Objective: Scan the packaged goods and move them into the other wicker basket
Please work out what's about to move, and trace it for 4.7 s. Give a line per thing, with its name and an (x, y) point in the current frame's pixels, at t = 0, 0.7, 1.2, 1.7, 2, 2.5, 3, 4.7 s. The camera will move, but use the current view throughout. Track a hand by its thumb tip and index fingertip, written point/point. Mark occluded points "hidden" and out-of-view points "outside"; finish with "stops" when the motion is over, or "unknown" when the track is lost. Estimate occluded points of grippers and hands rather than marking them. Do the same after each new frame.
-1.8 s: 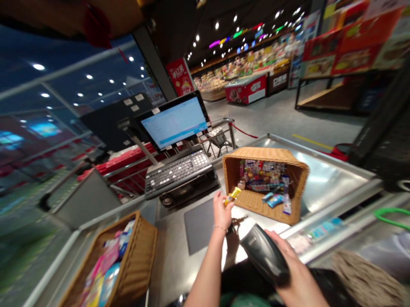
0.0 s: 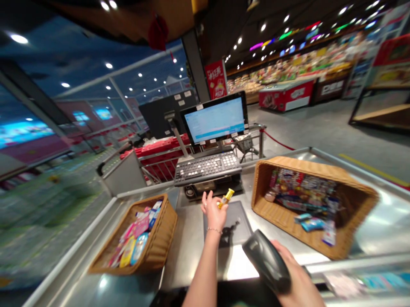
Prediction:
black handheld barcode scanner: (266, 261) (258, 265) (256, 266) (251, 270) (249, 271) (244, 274) (239, 276) hidden
small yellow snack packet: (226, 199) (217, 201) (214, 201) (208, 203) (206, 204) (202, 206) (196, 208) (178, 216)
left hand: (224, 207)/(224, 204) (216, 209)/(215, 207) (212, 209)/(212, 207) (207, 212)/(207, 209) (204, 213)/(204, 211) (200, 215)/(199, 213) (195, 217)/(195, 215) (177, 226)/(176, 223)
right hand: (268, 268)/(258, 248) (259, 271)/(250, 252) (255, 272)/(247, 257) (249, 279)/(243, 256) (246, 284)/(240, 258) (241, 292)/(235, 263) (235, 294)/(231, 264) unknown

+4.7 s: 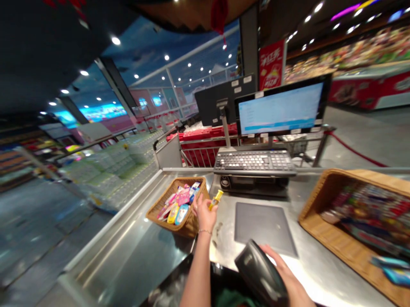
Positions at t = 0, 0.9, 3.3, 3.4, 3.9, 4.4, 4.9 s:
black handheld barcode scanner: hidden (252, 270) (251, 264) (252, 264) (262, 266) (272, 267) (283, 268)
small yellow snack packet: (216, 200) (207, 201) hidden hidden hidden hidden hidden
left hand: (214, 207)/(213, 205) (205, 209)/(204, 208) (177, 205)/(171, 199) (181, 203)/(175, 196) (198, 198)/(192, 190) (209, 196)/(203, 187) (218, 194)/(212, 186)

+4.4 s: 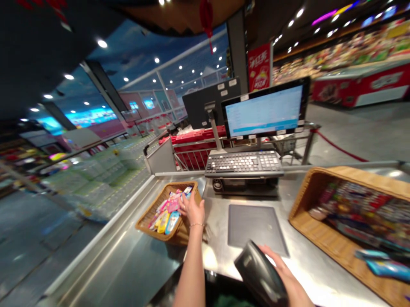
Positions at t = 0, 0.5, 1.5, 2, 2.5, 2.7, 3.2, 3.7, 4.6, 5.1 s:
black handheld barcode scanner: (260, 273) (270, 274) (284, 279) (289, 282) (296, 286) (299, 288) (309, 294) (319, 304) outside outside
left hand: (201, 201)/(194, 192) (210, 198)/(203, 191) (226, 198)/(221, 188) unknown

